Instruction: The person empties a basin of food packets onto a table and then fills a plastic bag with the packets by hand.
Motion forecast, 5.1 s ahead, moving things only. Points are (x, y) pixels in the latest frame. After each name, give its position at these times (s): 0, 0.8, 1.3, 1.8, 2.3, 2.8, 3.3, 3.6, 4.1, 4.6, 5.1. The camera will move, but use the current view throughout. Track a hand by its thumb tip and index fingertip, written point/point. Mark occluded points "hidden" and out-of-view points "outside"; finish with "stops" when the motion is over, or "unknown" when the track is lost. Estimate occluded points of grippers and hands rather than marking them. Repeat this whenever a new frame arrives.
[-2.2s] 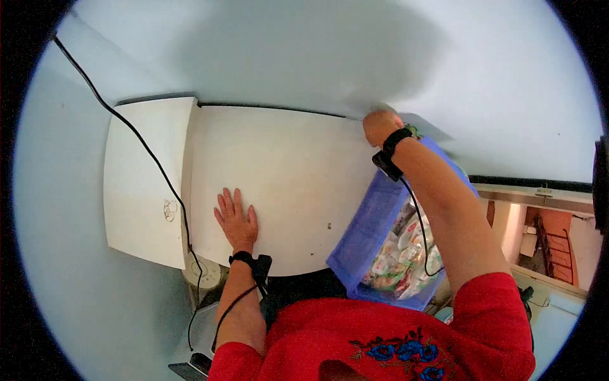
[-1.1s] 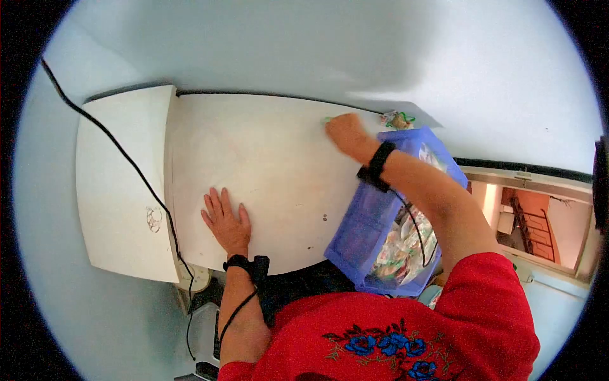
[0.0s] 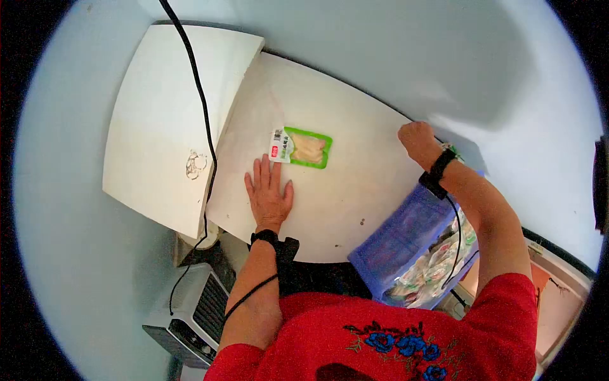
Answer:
light green food packet: (301, 148) (301, 148) (301, 148) (301, 148) (300, 147) (304, 133) (299, 135) (299, 135) (325, 131) (333, 122) (333, 122)
small dark green food packet: (449, 150) (449, 150) (449, 150) (449, 150) (398, 155) (322, 164) (367, 147) (362, 147) (362, 147) (362, 133) (364, 131)
clear plastic zip bag: (266, 119) (266, 119) (263, 118) (243, 160) (240, 162) (241, 176) (243, 171) stops
left hand: (287, 184)/(276, 160) (287, 183)/(276, 159) (287, 182)/(276, 163) (286, 184)/(275, 162) (289, 184)/(275, 160) (276, 208)/(273, 189) (257, 197)/(244, 176) unknown
right hand: (411, 139)/(411, 137) (420, 144)/(422, 145) (278, 134)/(276, 121) (235, 193)/(227, 181) (310, 173)/(305, 152) (313, 173)/(315, 139) (363, 144)/(378, 120) (312, 153)/(302, 130) (313, 150)/(323, 122) (325, 148)/(355, 121) (321, 204)/(363, 174)

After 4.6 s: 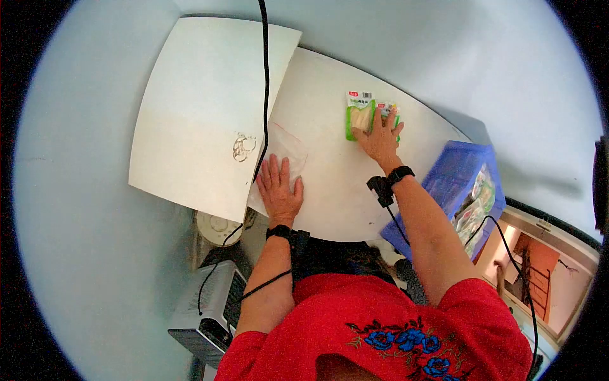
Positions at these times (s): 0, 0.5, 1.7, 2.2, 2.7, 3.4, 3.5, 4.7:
clear plastic zip bag: (284, 154) (284, 155) (305, 168) (310, 162) (305, 149) (288, 120) (289, 119) hidden
left hand: (297, 180)/(285, 159) (296, 179)/(284, 159) (302, 201)/(295, 179) (306, 198)/(298, 173) (311, 167)/(293, 149) (309, 137)/(296, 118) (321, 124)/(304, 110) (475, 184)/(464, 169)
right hand: (355, 132)/(380, 107) (354, 183)/(390, 155) (355, 187)/(388, 153) (355, 189)/(389, 153) (355, 187)/(389, 153) (416, 209)/(428, 185) (430, 215)/(439, 203) (484, 213)/(479, 215)

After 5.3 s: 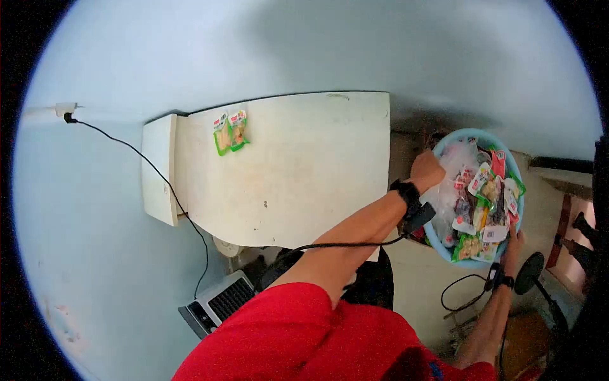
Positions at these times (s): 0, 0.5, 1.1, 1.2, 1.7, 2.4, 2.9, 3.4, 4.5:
light blue plastic basin: (474, 198) (384, 210) (269, 187) (292, 181) (284, 180) (288, 179) (290, 182) (296, 186) (277, 185)
bunch of clear plastic bags: (454, 176) (314, 213) (218, 197) (213, 199) (220, 193) (190, 202) (166, 153) (198, 134) (205, 137)
pile of food packets: (485, 202) (402, 212) (280, 189) stops
left hand: (438, 169)/(429, 156) (303, 219)/(293, 202) (214, 211)/(201, 189) (215, 214)/(198, 186) (230, 202)/(218, 175) (177, 198)/(173, 191) (165, 174)/(161, 165) (195, 143)/(194, 134) (210, 149)/(200, 132)
right hand: (515, 223)/(509, 235) (472, 215)/(475, 209) (332, 174)/(355, 167) (323, 174)/(345, 163) (321, 171)/(342, 164) (321, 171)/(344, 167) (325, 171)/(346, 167) (331, 172)/(355, 165) (320, 172)/(342, 167)

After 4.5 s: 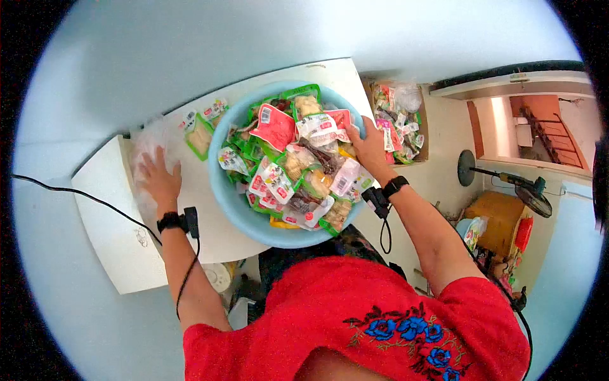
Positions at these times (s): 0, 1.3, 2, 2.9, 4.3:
light blue plastic basin: (290, 164) (333, 181) (297, 168) (379, 151) (411, 115)
bunch of clear plastic bags: (157, 157) (145, 175) stops
pile of food packets: (295, 162) (326, 170) (219, 148) (232, 139) (232, 139)
left hand: (177, 165)/(158, 147) (267, 211)/(259, 192) (222, 192)/(241, 183) (268, 190)/(303, 188) (245, 220)/(260, 217)
right hand: (348, 127)/(357, 120) (401, 129)/(399, 102) (166, 64)/(193, 58) (417, 48)/(400, 27) (413, 147)/(404, 153)

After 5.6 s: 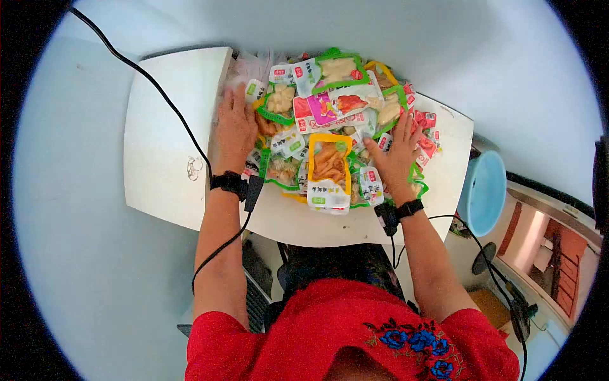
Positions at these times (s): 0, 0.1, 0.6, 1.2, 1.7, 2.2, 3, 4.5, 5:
pile of food packets: (331, 129) (332, 128) (341, 133) (340, 140) (334, 134) (332, 136) (343, 163) stops
left hand: (250, 106)/(242, 85) (250, 103)/(238, 87) (266, 125)/(253, 118) (306, 202)/(289, 170) (333, 211)/(333, 184) (330, 224)/(322, 191) (298, 222)/(292, 200) (301, 223)/(288, 214) (296, 216)/(281, 203)
right hand: (363, 141)/(406, 114) (364, 141)/(404, 111) (364, 136)/(398, 105) (347, 164)/(368, 120) (296, 110)/(284, 78) (398, 134)/(402, 113) (442, 199)/(453, 207) (441, 213)/(450, 207) (419, 196)/(435, 185)

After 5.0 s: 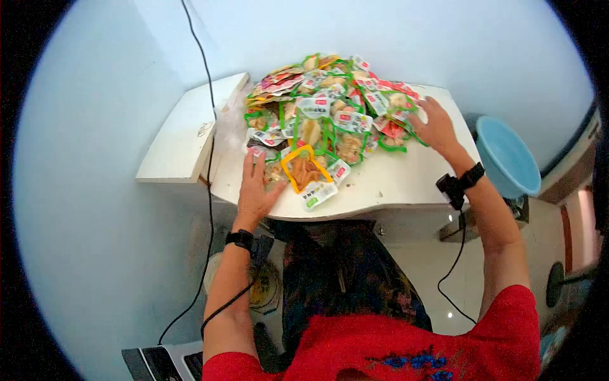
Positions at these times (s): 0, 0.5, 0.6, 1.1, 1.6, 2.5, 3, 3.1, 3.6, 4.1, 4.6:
left hand: (282, 183)/(263, 153) (252, 168)/(242, 155) (244, 167)/(236, 156) (251, 166)/(241, 158) (250, 167)/(240, 159) (287, 210)/(284, 206) (281, 224)/(279, 215) (285, 234)/(283, 223) (335, 300)/(334, 278) (300, 250)/(297, 242) (283, 265)/(283, 257)
right hand: (411, 116)/(419, 102) (295, 194)/(282, 171) (301, 186)/(288, 167) (296, 177)/(283, 150) (346, 234)/(338, 216) (364, 213)/(349, 183) (365, 212)/(350, 185) (364, 212)/(350, 184) (364, 212)/(353, 186) stops

